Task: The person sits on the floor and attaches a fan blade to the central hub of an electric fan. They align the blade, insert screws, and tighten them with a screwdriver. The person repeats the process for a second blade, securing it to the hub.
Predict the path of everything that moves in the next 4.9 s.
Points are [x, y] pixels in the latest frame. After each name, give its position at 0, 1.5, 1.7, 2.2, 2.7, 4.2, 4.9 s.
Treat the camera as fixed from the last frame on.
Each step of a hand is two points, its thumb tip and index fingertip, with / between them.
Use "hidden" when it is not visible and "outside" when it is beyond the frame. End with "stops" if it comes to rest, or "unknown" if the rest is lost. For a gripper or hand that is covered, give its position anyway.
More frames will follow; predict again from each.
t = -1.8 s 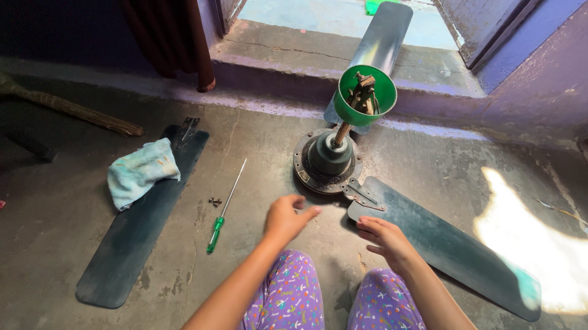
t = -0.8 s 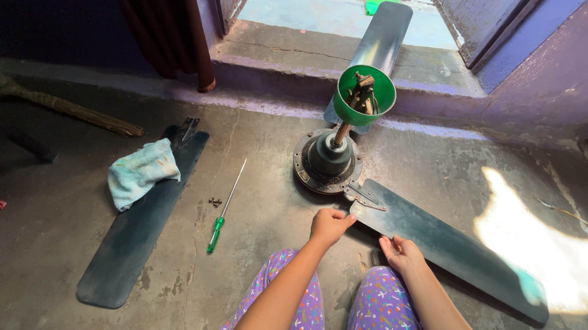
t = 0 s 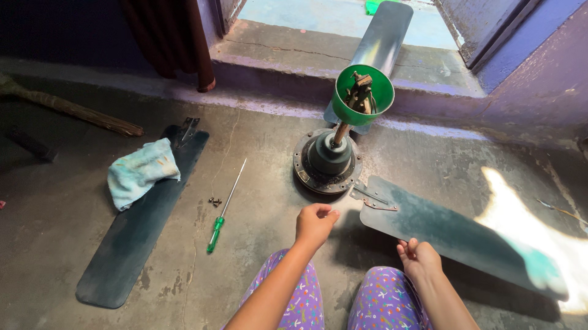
dark teal detached fan blade: [459, 241] [378, 206] [383, 205] [430, 203] [428, 220] stops
left hand: [338, 211]/[330, 208] [300, 223]/[298, 226] [307, 225]/[308, 230] [306, 217]/[304, 216] [301, 233]/[297, 234] [228, 190]/[228, 188] [202, 211]/[204, 209]
right hand: [410, 246]/[411, 240] [384, 228]/[384, 227] [388, 223]/[377, 226] [413, 210]/[409, 214] [396, 237]/[400, 241] [317, 232]/[317, 226] [286, 207]/[282, 200]

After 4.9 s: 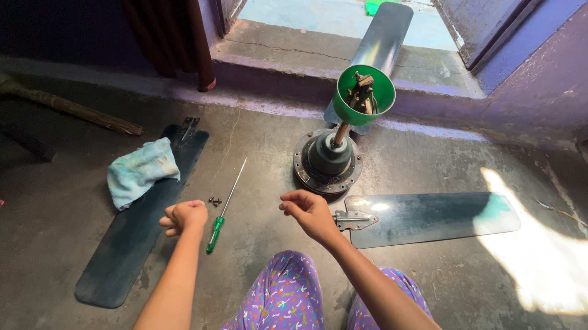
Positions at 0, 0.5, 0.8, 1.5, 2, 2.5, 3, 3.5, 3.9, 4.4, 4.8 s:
dark teal detached fan blade: [428, 219] [428, 219] [428, 219] [428, 219] [430, 218] [428, 218] [431, 220] [432, 218] [419, 207] [398, 207] [390, 207]
left hand: [202, 210]/[204, 208] [203, 222]/[205, 222] [177, 217]/[181, 204] [298, 206]/[296, 193] [318, 196]/[313, 181] [335, 209]/[332, 189] [345, 215]/[329, 212] [351, 216]/[350, 216] [338, 196]/[338, 198] [272, 187]/[273, 188] [241, 198]/[240, 205]
right hand: [287, 206]/[283, 200] [294, 212]/[290, 208] [303, 214]/[301, 204] [370, 222]/[378, 237] [377, 211]/[381, 236] [373, 208]/[381, 224] [383, 228]/[390, 236] [395, 224]/[401, 240] [422, 224]/[405, 240] [480, 226]/[449, 215] [474, 217]/[427, 195]

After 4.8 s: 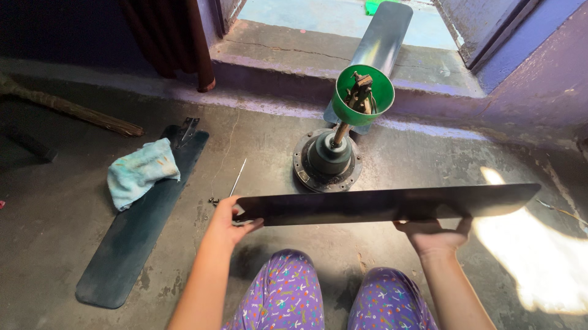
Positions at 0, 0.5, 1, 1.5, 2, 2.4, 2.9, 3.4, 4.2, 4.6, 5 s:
dark teal detached fan blade: [384, 205] [311, 207] [303, 183] [308, 195] [256, 184] [234, 192] [221, 201] [197, 192] [164, 214] [158, 215] [155, 217]
left hand: [239, 197]/[239, 204] [180, 228]/[167, 217] [188, 227]/[159, 203] [257, 223]/[230, 191] [200, 194]/[195, 223] [182, 201]/[178, 234] [224, 263]/[176, 187] [206, 252]/[151, 196] [185, 244]/[135, 211] [193, 240]/[147, 214] [219, 190]/[214, 180]
right hand: [471, 216]/[425, 193] [430, 187]/[392, 168] [393, 154]/[380, 150] [402, 151]/[391, 148] [302, 177]/[309, 139] [243, 226]/[241, 221] [231, 213]/[236, 220] [231, 223]/[238, 196] [262, 225]/[259, 212] [269, 232]/[267, 220] [304, 233]/[300, 217]

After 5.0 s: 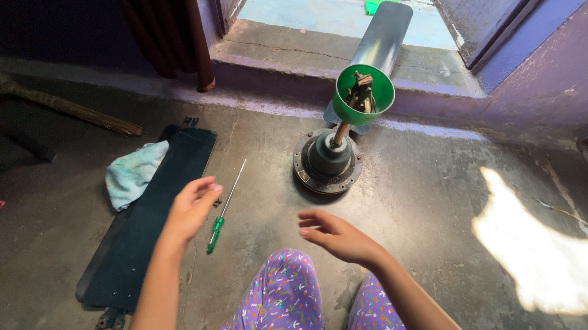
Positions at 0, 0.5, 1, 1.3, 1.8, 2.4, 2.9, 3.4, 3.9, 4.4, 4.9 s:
ceiling fan motor with green canopy and one blade: [331, 154] [331, 154] [330, 154] [330, 156] [331, 158] [327, 156] [330, 155] [322, 162] [318, 165] [325, 162] [328, 168]
left hand: [218, 191]/[213, 180] [328, 129]/[307, 96] [372, 144]/[370, 96] [354, 146]/[363, 107] [337, 147]/[357, 118] [310, 143]/[332, 115] [318, 146]/[345, 110] [327, 138]/[324, 120] [319, 135]/[320, 100] [328, 141]/[333, 96] [338, 157]/[319, 126]
right hand: [304, 233]/[300, 217] [370, 224]/[367, 194] [368, 216]/[374, 190] [341, 189]/[352, 165] [333, 144]/[341, 126] [352, 170]/[359, 166] [350, 173]/[348, 179] [340, 184]/[338, 194] [318, 197]/[316, 203] [301, 207]/[308, 201] [334, 206]/[355, 187]

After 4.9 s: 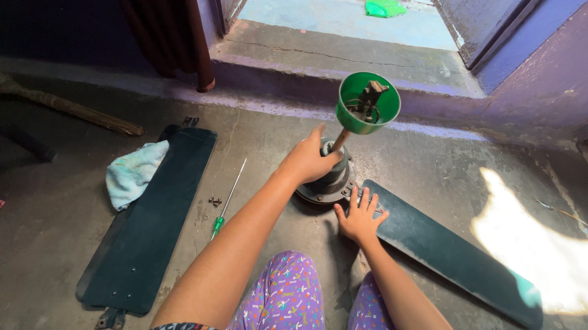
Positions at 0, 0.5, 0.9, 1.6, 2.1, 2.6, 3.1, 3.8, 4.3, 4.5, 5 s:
ceiling fan motor with green canopy and one blade: [329, 167] [328, 162] [326, 159] stops
green-handled screwdriver: [224, 211] [224, 211] [224, 211] [224, 211] [233, 215] [314, 187] [394, 170] [387, 166] [385, 166] [386, 166] [392, 168]
left hand: [339, 156]/[320, 125] [318, 169]/[309, 148] [301, 177]/[291, 157] [243, 225]/[232, 210] [236, 230]/[235, 229] [317, 181]/[313, 168] [375, 136]/[376, 68] [354, 133]/[366, 93] [353, 136]/[366, 89] [352, 138]/[365, 90] [350, 152]/[366, 95]
right hand: [335, 205]/[356, 186] [315, 221]/[313, 200] [303, 218]/[309, 195] [334, 234]/[333, 217] [313, 239]/[311, 210] [318, 198]/[308, 163] [410, 165]/[418, 157] [403, 166]/[411, 157] [398, 164]/[407, 156] [399, 163]/[408, 156] [409, 166]/[419, 160]

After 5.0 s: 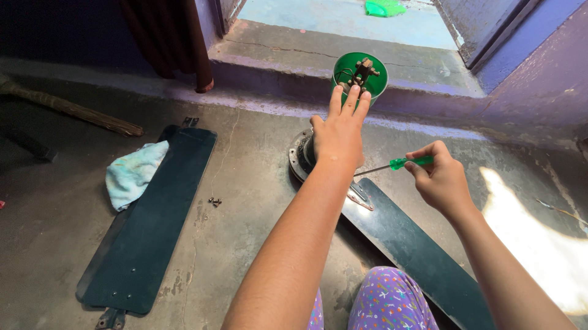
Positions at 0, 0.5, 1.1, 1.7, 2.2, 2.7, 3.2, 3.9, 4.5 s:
green-handled screwdriver: [390, 165] [388, 165] hidden hidden hidden hidden [390, 144] [381, 164] [381, 192]
left hand: [350, 150]/[366, 93] [349, 149]/[364, 93] [355, 148]/[370, 94] [359, 149]/[375, 98] [352, 148]/[369, 98] [344, 149]/[362, 98] [339, 150]/[357, 97] [338, 151]/[356, 100] [350, 165]/[366, 109]
right hand: [408, 164]/[419, 158] [402, 166]/[413, 159] [369, 142]/[372, 134] [374, 157]/[376, 155] [379, 168]/[372, 163] [373, 172]/[375, 174] [397, 157]/[405, 145] [392, 167]/[382, 160] [391, 200]/[384, 191]

